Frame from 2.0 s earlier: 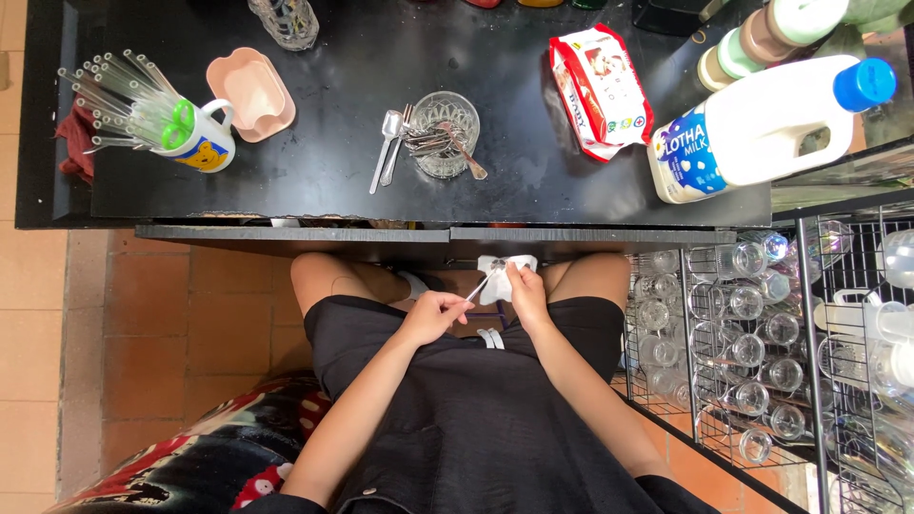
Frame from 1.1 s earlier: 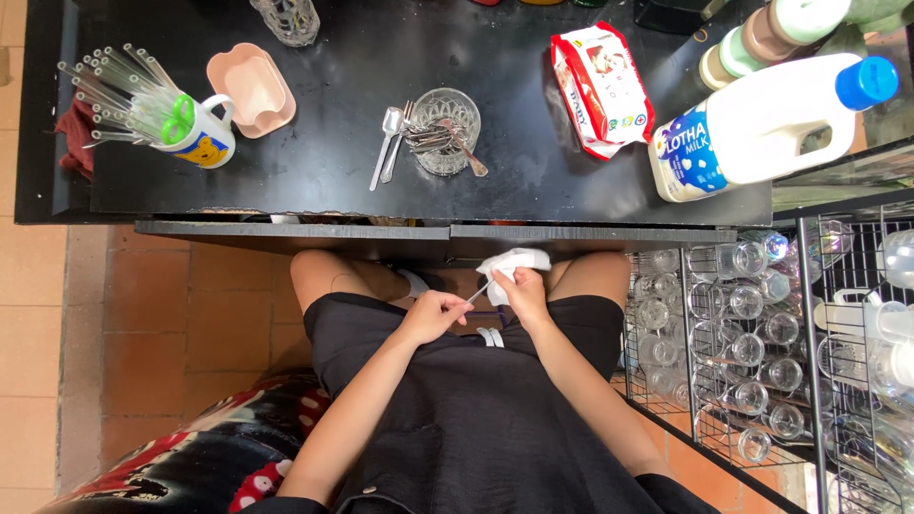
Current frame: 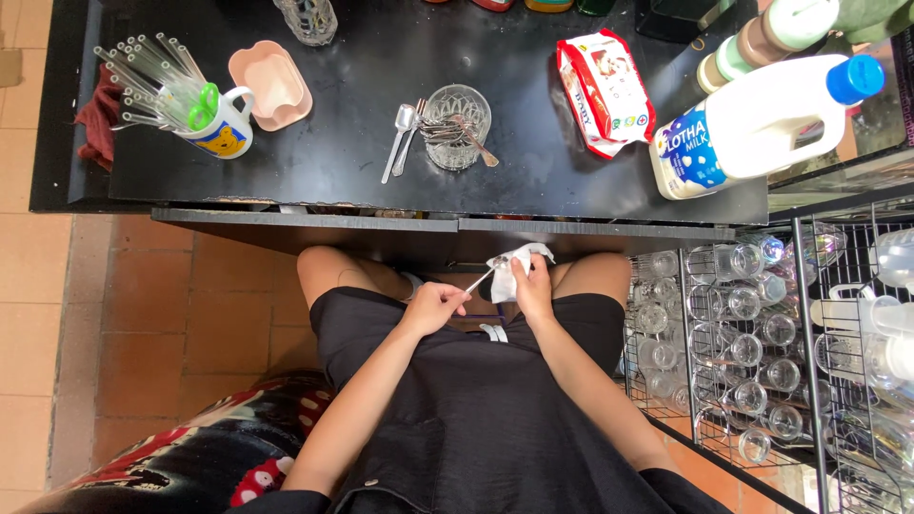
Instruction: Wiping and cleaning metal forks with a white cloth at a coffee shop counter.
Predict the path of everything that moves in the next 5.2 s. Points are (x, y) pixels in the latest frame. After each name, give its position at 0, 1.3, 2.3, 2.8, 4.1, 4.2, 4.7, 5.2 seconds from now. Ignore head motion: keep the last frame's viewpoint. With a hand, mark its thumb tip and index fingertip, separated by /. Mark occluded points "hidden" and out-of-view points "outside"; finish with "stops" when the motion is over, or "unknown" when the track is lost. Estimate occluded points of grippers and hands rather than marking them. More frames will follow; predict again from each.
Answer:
white cloth: (514, 268) (509, 266) (487, 273) (521, 267) (488, 284) (488, 286) (523, 272) (521, 266)
left hand: (466, 296)/(468, 299) (470, 299)/(475, 301) (478, 294)/(484, 297) (482, 305)/(483, 306) (473, 303)/(476, 307) stops
right hand: (515, 259)/(516, 256) (503, 268)/(499, 267) (491, 286)/(479, 285) (514, 269)/(510, 259) (480, 295)/(475, 290) (485, 289)/(479, 286) (510, 270)/(508, 267) (514, 265)/(509, 257)

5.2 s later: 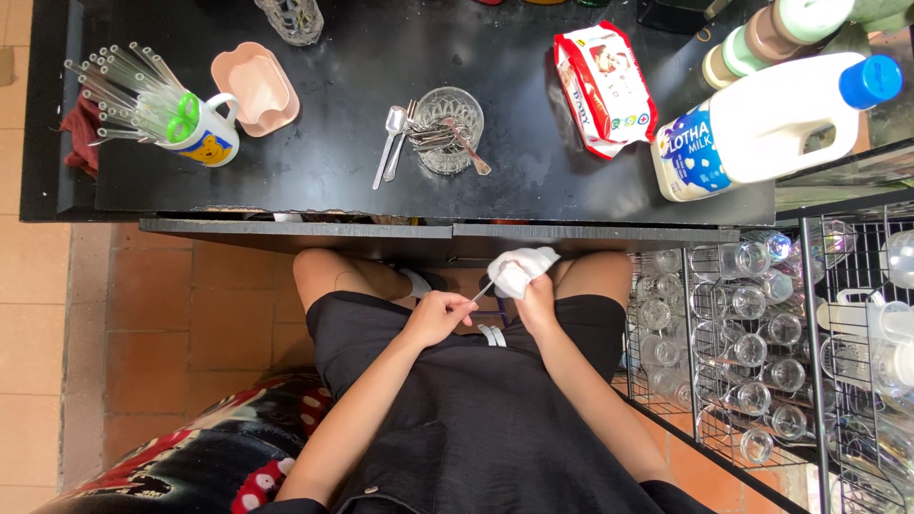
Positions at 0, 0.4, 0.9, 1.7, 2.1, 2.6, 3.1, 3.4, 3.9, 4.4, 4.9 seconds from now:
white cloth: (521, 267) (534, 265) (531, 262) (516, 265) (520, 267) (519, 271) (516, 275) (522, 267) (513, 270) (486, 283) (510, 273)
right hand: (515, 266)/(510, 257) (534, 260)/(527, 256) (517, 268)/(521, 257) (523, 264)/(513, 268) (504, 271)/(509, 260) (508, 266)/(509, 263) (510, 265)/(510, 263) (502, 271)/(507, 262) (522, 262)/(511, 255) (480, 296)/(471, 300) (514, 270)/(506, 259)

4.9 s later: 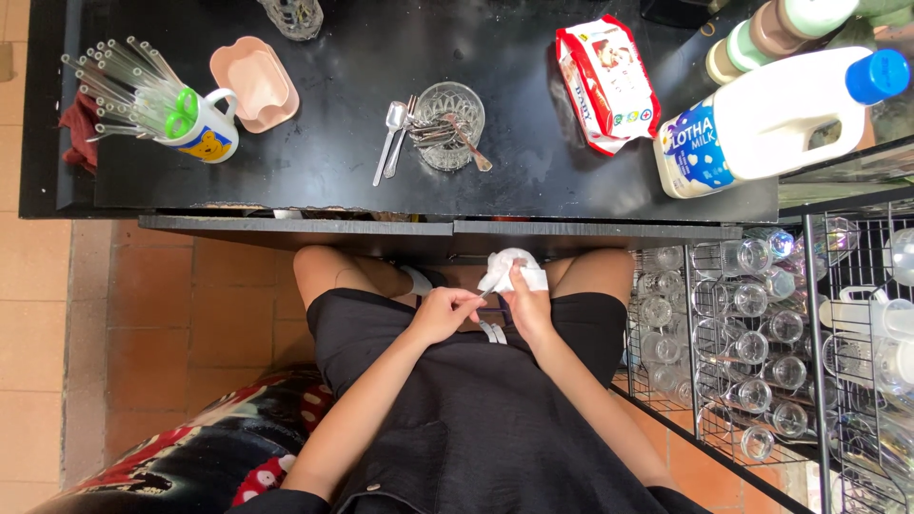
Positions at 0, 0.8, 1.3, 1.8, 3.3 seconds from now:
white cloth: (513, 270) (520, 269) (522, 258) (509, 272) (487, 280)
right hand: (517, 267)/(509, 256) (508, 266)/(509, 261) (535, 258)/(517, 248) (507, 275)/(501, 270) (488, 294)/(478, 283)

